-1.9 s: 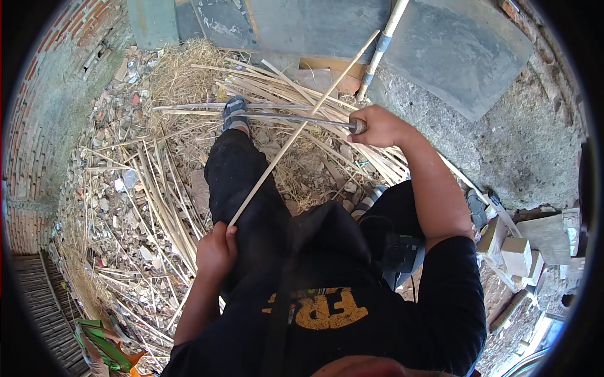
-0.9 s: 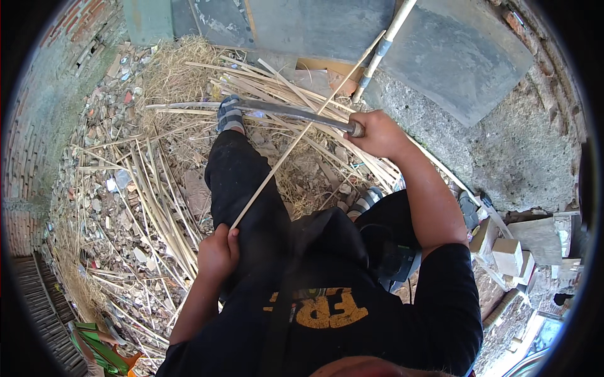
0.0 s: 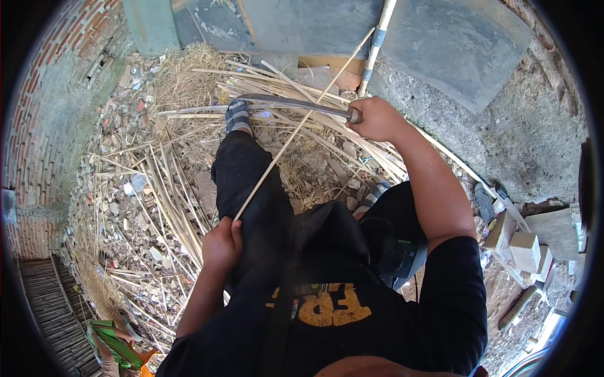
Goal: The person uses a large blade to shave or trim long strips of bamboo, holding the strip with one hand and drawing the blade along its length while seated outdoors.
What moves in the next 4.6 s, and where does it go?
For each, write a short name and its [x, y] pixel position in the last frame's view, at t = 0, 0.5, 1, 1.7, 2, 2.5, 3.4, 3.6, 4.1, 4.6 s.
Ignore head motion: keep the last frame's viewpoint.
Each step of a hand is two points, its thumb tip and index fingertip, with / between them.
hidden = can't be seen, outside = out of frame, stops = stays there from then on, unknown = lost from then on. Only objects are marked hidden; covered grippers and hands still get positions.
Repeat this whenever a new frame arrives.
long thin bamboo strip: [281, 152] [276, 150] [259, 155] [263, 153] [265, 160] [265, 156] [271, 156] [275, 160] stops
machete with wooden handle: [302, 105] [299, 112] [301, 116] [301, 113] [312, 95] [312, 96] [317, 97] [306, 111] [303, 119] [303, 120]
left hand: [237, 223]/[230, 231] [230, 224]/[224, 234] [215, 231]/[206, 240] [227, 229]/[221, 233] [226, 226]/[218, 231] [225, 224]/[220, 229] [227, 228]/[225, 234] stops
right hand: [351, 127]/[355, 118] [350, 131]/[357, 120] [358, 131]/[359, 120] [355, 125]/[358, 114] [353, 116]/[359, 107] [356, 123]/[361, 114] [360, 125]/[361, 115] [355, 133]/[360, 122] [350, 139]/[355, 127] [350, 139]/[355, 126]

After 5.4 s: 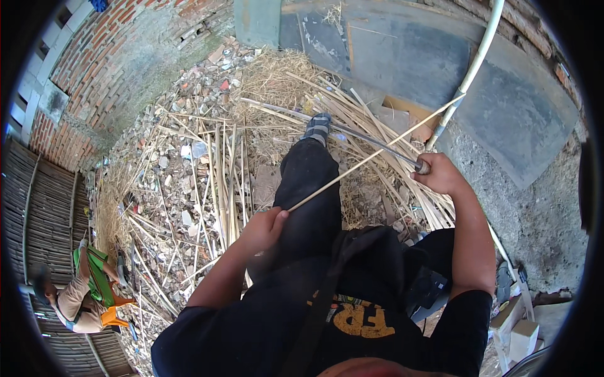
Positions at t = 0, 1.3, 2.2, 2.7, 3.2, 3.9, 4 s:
long thin bamboo strip: [348, 172] [344, 170] [336, 187] [336, 181] stops
machete with wooden handle: [383, 146] [368, 151] [370, 151] [382, 132] [375, 138] stops
left hand: [286, 212]/[279, 222] [281, 215]/[271, 224] [259, 235]/[260, 228] [268, 232]/[261, 241] stops

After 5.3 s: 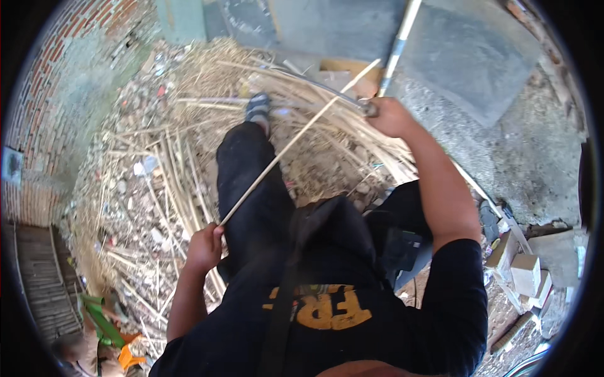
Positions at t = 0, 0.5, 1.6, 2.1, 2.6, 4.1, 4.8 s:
long thin bamboo strip: [279, 156] [287, 170] [294, 160] [303, 149] [293, 140] [289, 148] [291, 151]
machete with wooden handle: [326, 89] [370, 102] [363, 88] [340, 90] [314, 106] [335, 92] [344, 75]
left hand: [222, 225]/[221, 233] [234, 221]/[231, 226] [234, 215]/[223, 213] [225, 215]/[220, 214] [223, 216]/[216, 226] [221, 216]/[216, 219] [220, 217]/[213, 220]
right hand: [368, 118]/[372, 110] [384, 124]/[389, 116] [378, 129]/[386, 120] [362, 126]/[374, 121] [358, 125]/[366, 117] [372, 120]/[374, 115] [374, 113]/[377, 109]

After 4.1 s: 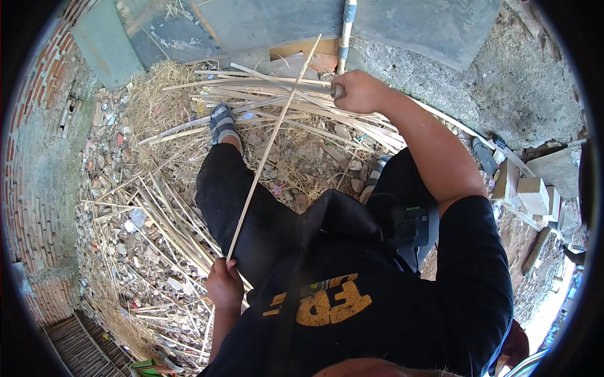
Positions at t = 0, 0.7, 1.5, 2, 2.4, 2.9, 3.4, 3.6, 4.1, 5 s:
machete with wooden handle: [288, 87] [290, 64] [276, 89] [289, 76] [298, 72] [331, 30] [326, 29] [314, 32] [295, 45] [282, 65]
left hand: [230, 258]/[226, 261] [230, 259]/[225, 264] [228, 262]/[224, 267] [229, 259]/[224, 265] [230, 263]/[225, 267] [232, 263]/[229, 271] [228, 266]/[229, 275] [225, 265]/[228, 270] [225, 263]/[224, 267] [229, 262]/[225, 264]
right hand: [339, 102]/[338, 94] [338, 93]/[338, 86] [339, 100]/[339, 91] [337, 94]/[337, 86] [343, 87]/[340, 77] [352, 63]/[361, 63] [344, 66]/[348, 60] [340, 68]/[345, 58] [332, 76]/[340, 69] [326, 85]/[330, 77]

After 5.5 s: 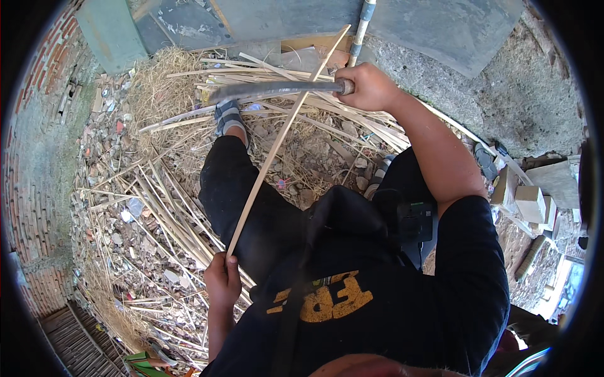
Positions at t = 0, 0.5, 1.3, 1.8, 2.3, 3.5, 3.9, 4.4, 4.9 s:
right hand: [339, 97]/[341, 88] [339, 99]/[341, 89] [334, 105]/[339, 97] stops

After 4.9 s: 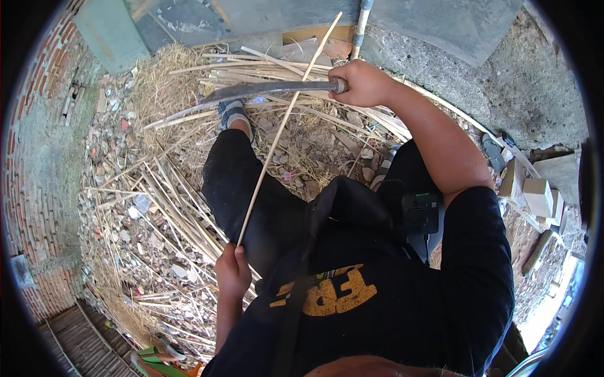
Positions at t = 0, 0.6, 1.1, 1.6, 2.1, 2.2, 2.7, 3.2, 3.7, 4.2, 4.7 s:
long thin bamboo strip: [275, 143] [273, 142] [274, 147] [274, 144] [270, 145] [271, 146] [261, 136] [265, 141] [277, 152] stops
machete with wooden handle: [276, 87] [276, 100] [273, 107] [268, 98] [283, 76] [297, 42] [296, 41] [288, 59] [283, 84] [268, 110] [271, 110]
right hand: [335, 98]/[337, 88] [336, 97]/[339, 87] [337, 104]/[336, 93] [332, 98]/[330, 90] [336, 91]/[336, 83] [342, 77]/[341, 70] [343, 78]/[342, 70] [338, 81]/[340, 73] [340, 95]/[342, 88] [331, 104]/[331, 97] [331, 104]/[333, 98]

